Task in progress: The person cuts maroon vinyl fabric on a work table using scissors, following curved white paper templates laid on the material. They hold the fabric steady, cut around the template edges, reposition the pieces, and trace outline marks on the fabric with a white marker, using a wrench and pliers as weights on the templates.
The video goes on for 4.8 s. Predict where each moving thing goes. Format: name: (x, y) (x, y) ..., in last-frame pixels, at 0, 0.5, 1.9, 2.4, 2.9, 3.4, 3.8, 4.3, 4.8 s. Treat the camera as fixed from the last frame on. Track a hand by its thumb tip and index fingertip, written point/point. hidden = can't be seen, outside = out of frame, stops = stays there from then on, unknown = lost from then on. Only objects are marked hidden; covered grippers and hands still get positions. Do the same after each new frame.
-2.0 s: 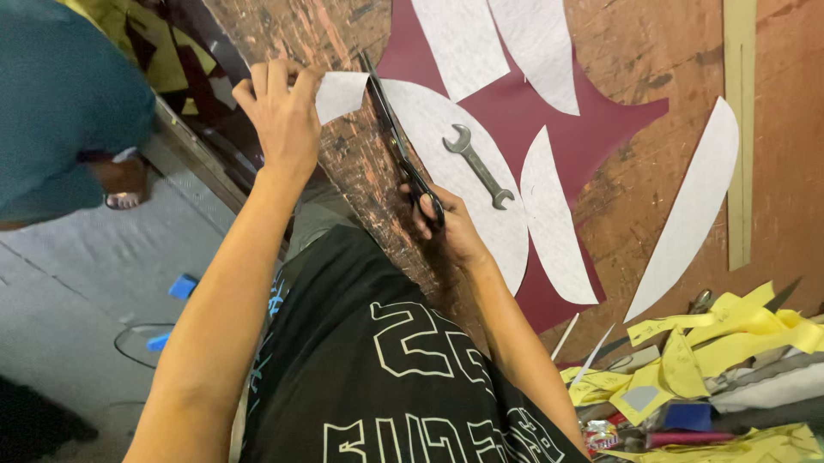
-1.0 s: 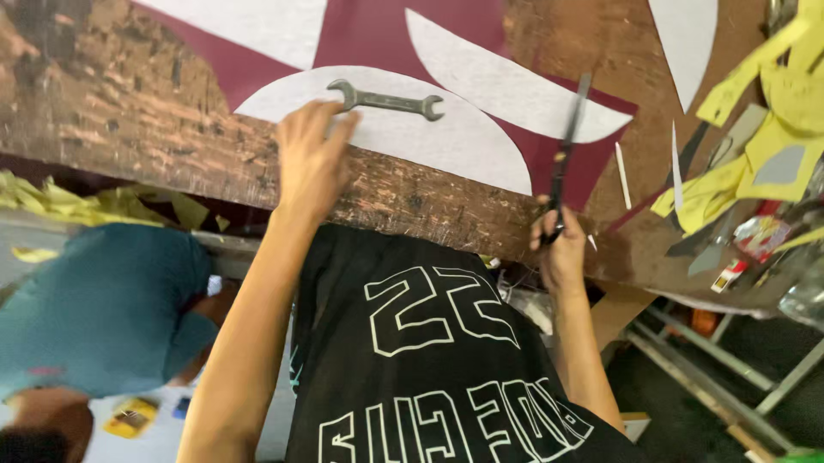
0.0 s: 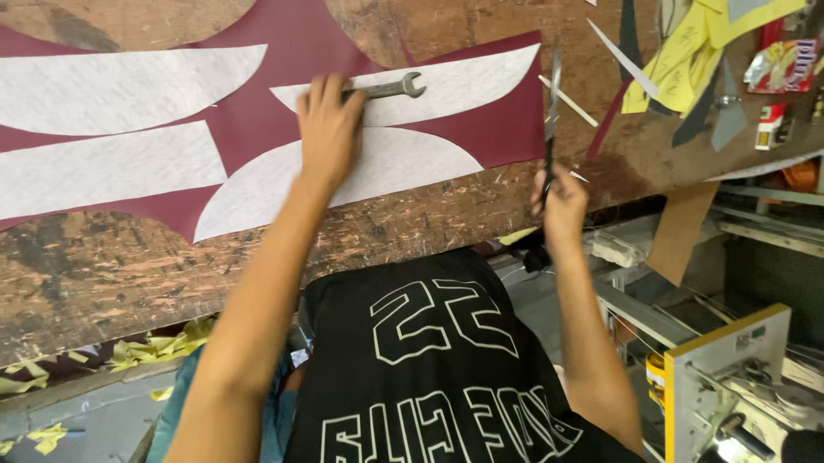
black tailor's scissors: (550, 135) (583, 51) (587, 64) stops
steel open-end wrench: (376, 90) (372, 89) (267, 20) (261, 26) stops
white half-moon template with maroon vinyl layers: (360, 170) (361, 196) (355, 215) stops
narrow curved white template: (418, 93) (418, 93) (405, 107) (407, 108) (405, 112) (377, 114) (368, 114) (374, 114) (383, 118)
left hand: (360, 109)/(367, 89) (367, 196)/(348, 163) (249, 77)/(249, 51) (297, 127)/(289, 111) (288, 125)/(283, 112) (254, 125)/(254, 112) (242, 129)/(235, 105) (298, 136)/(287, 117) (308, 140)/(286, 106)
right hand: (539, 174)/(540, 164) (566, 89)/(579, 75) (470, 109)/(499, 69) (469, 116)/(495, 78) (466, 121)/(491, 82) (453, 127)/(474, 86) (453, 127)/(475, 83) (466, 122)/(484, 86) (473, 111)/(483, 87)

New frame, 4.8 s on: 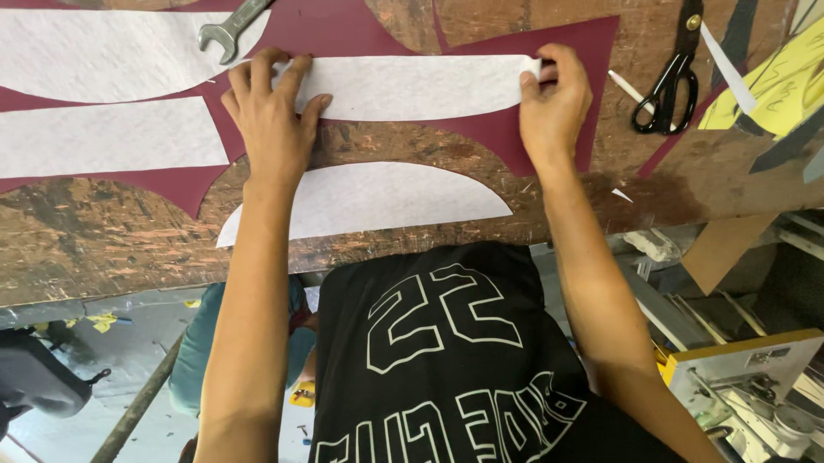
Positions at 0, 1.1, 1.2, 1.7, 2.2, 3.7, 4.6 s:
black tailor's scissors: (681, 54) (681, 54) (681, 54) (681, 54) (681, 54) (681, 54) (656, 22)
white half-moon template with maroon vinyl layers: (367, 199) (367, 199) (367, 199) (367, 199) (367, 199) (377, 201) (419, 214)
narrow curved white template: (415, 87) (436, 84) (436, 85) (434, 85) (429, 86) (424, 73) (374, 75)
left hand: (328, 101)/(306, 60) (352, 106)/(338, 62) (354, 107)/(338, 62) (351, 104)/(336, 63) (304, 110)/(290, 81) (387, 155)/(395, 128) (482, 96)/(484, 69)
right hand: (525, 80)/(543, 53) (559, 73)/(588, 44) (559, 75)/(587, 44) (562, 76)/(596, 34) (571, 126)/(591, 104) (575, 153)/(590, 133) (623, 92)/(627, 81)

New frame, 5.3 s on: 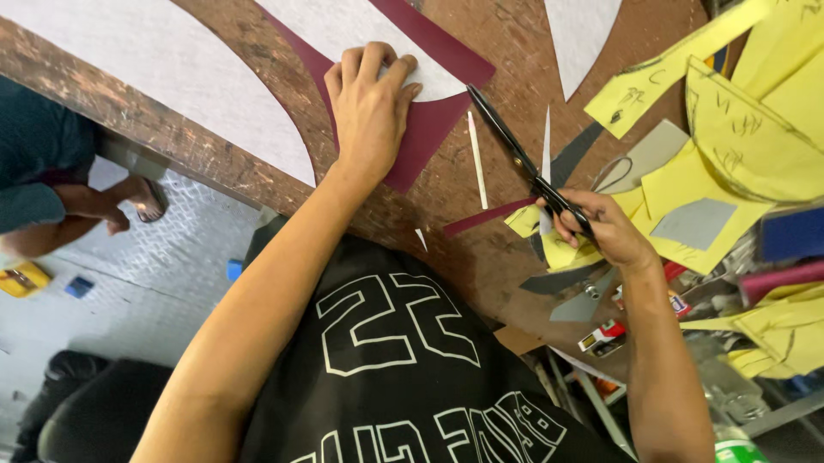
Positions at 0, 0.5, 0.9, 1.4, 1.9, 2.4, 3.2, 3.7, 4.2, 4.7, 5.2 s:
black tailor's scissors: (525, 165) (520, 157) (522, 153) (522, 147) (520, 141) (515, 134) (520, 129) (590, 129) (607, 123) (605, 114) (588, 137)
white half-moon template with maroon vinyl layers: (180, 80) (180, 80) (180, 80) (180, 80) (180, 80) (180, 80) (180, 80) (180, 80) (180, 80) (180, 80) outside
narrow curved white template: (354, 28) (357, 32) (361, 40) (368, 45) (363, 47) (361, 41) (362, 41) (315, 16) stops
left hand: (416, 85)/(412, 60) (417, 89)/(416, 56) (415, 90)/(416, 56) (416, 88)/(416, 52) (418, 87)/(418, 55) (418, 88)/(417, 51) (418, 87)/(417, 50) (468, 69)/(474, 50) (383, 161)/(404, 136) (155, 160)/(142, 140) (198, 27)/outside
right hand: (561, 214)/(541, 205) (555, 202)/(534, 193) (558, 204)/(536, 186) (556, 201)/(544, 181) (553, 196)/(541, 174) (548, 190)/(539, 168) (553, 186)/(545, 164) (578, 193)/(574, 176) (581, 179)/(606, 160) (557, 157)/(575, 142) (334, 148)/(361, 95)

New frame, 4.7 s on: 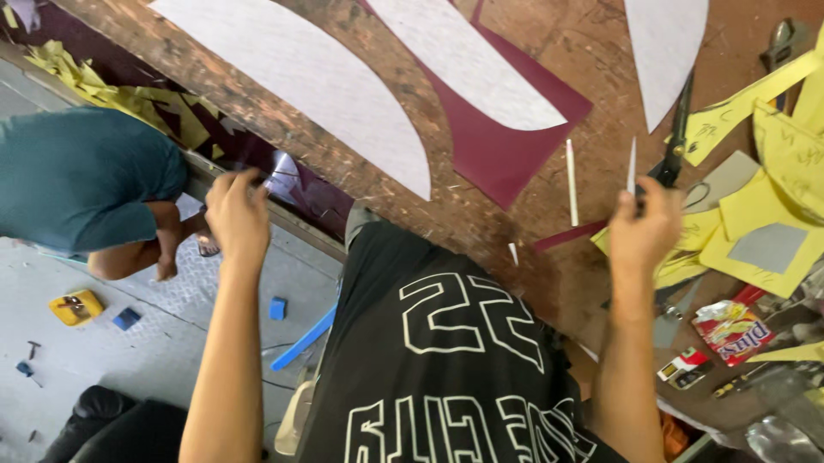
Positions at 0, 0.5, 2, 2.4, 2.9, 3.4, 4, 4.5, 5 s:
white marker pencil: (572, 183) (572, 183) (449, 154) (459, 179) (429, 171) (433, 169) (422, 175) (410, 190) (417, 179)
white half-moon template with maroon vinyl layers: (309, 77) (320, 78) (358, 95) (368, 109) (354, 76) (362, 92) (368, 106) (364, 107) (370, 108)
left hand: (265, 189)/(258, 171) (324, 84)/(348, 35) (325, 72)/(329, 48) (412, 211)/(413, 191) (408, 196)/(410, 187) (404, 200)/(408, 197) (411, 209)/(411, 200) (409, 188)/(410, 182) unknown
right hand: (616, 196)/(633, 182) (419, 183)/(448, 138) (461, 173)/(474, 157) (468, 182)/(475, 167) (439, 172)/(440, 148) (437, 173)/(436, 152) (432, 180)/(434, 153) (424, 193)/(422, 173) (445, 174)/(438, 160)

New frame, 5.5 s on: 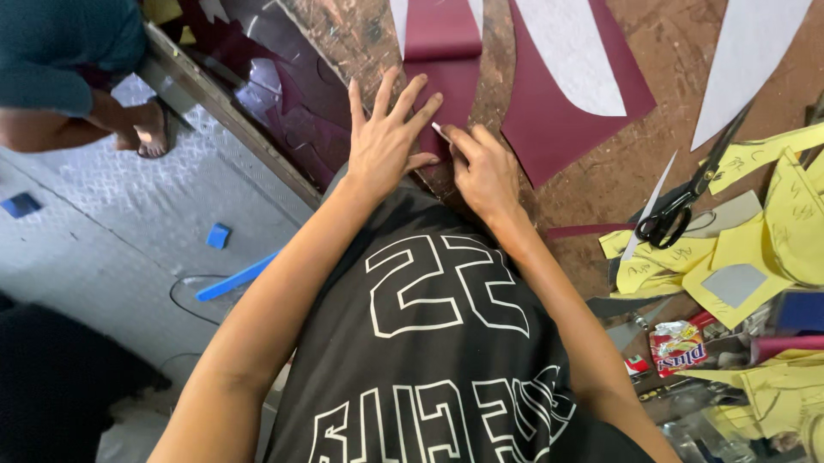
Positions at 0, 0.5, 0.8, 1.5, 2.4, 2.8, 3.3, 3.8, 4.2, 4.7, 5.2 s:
white marker pencil: (442, 132) (452, 121) (448, 138) (516, 117) (494, 63) (449, 134) (482, 114) (539, 106) (755, 51) (695, 87) (580, 191)
white half-moon template with maroon vinyl layers: (440, 54) (440, 48) (440, 58) (447, 32) outside outside outside (714, 110) outside outside outside
maroon vinyl sheet: (554, 131) (554, 131) (554, 131) (554, 131) (554, 131) (554, 131) (554, 131) (554, 131) (554, 131) (554, 131) outside
left hand: (431, 160)/(438, 95) (430, 163)/(439, 96) (433, 163)/(439, 95) (429, 128)/(427, 88) (411, 20)/outside outside (398, 20)/outside (507, 122)/(552, 84) (593, 64)/(651, 6) (400, 108)/(413, 70) outside
right hand: (455, 150)/(444, 128) (469, 145)/(449, 125) (469, 158)/(448, 137) (504, 123)/(511, 102) (470, 80)/(489, 54) (456, 143)/(448, 132) (473, 123)/(473, 108) (524, 126)/(545, 66) (730, 24)/(743, 19) (668, 80)/(680, 74) (557, 175)/(594, 190)

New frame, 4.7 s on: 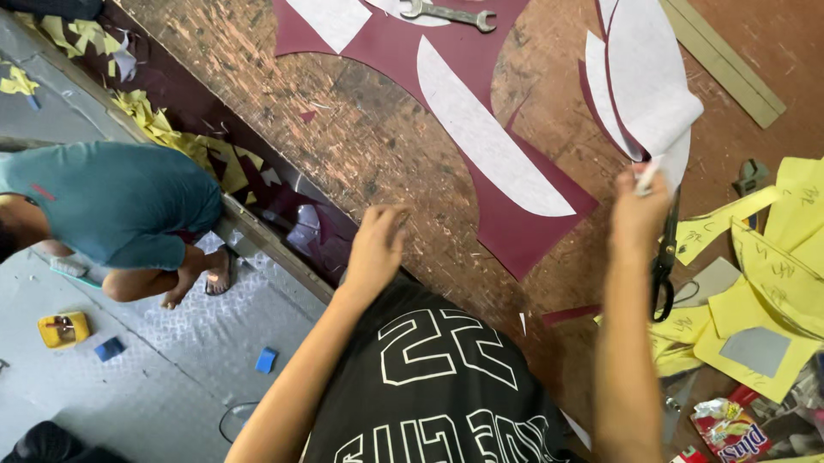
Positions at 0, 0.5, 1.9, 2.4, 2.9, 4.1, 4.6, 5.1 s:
steel open-end wrench: (448, 14) (448, 14) (448, 14) (448, 14) (448, 14) (453, 108) outside outside
white marker pencil: (648, 176) (583, 274) (614, 359) (404, 156) (413, 137) (505, 150) (315, 41) (311, 44)
white half-moon template with maroon vinyl layers: (640, 96) (617, 116) stops
maroon vinyl sheet: (390, 49) (402, 55) (388, 115) (400, 115) stops
long rectangular white template: (332, 18) (332, 18) (332, 18) (270, 26) (274, 29) (272, 23) outside outside
left hand: (400, 233)/(405, 206) (288, 88)/(279, 57) (295, 103)/(266, 58) (272, 57)/(246, 16) (286, 57)/(270, 17) (322, 63)/(329, 34) (255, 39)/(231, 12) (260, 38)/(233, 12)
right hand: (623, 174)/(631, 169) (557, 263)/(595, 271) (588, 333)/(620, 340) (390, 160)/(408, 140) (402, 141)/(414, 130) (498, 158)/(505, 151) (308, 51)/(312, 45) (317, 62)/(312, 40)

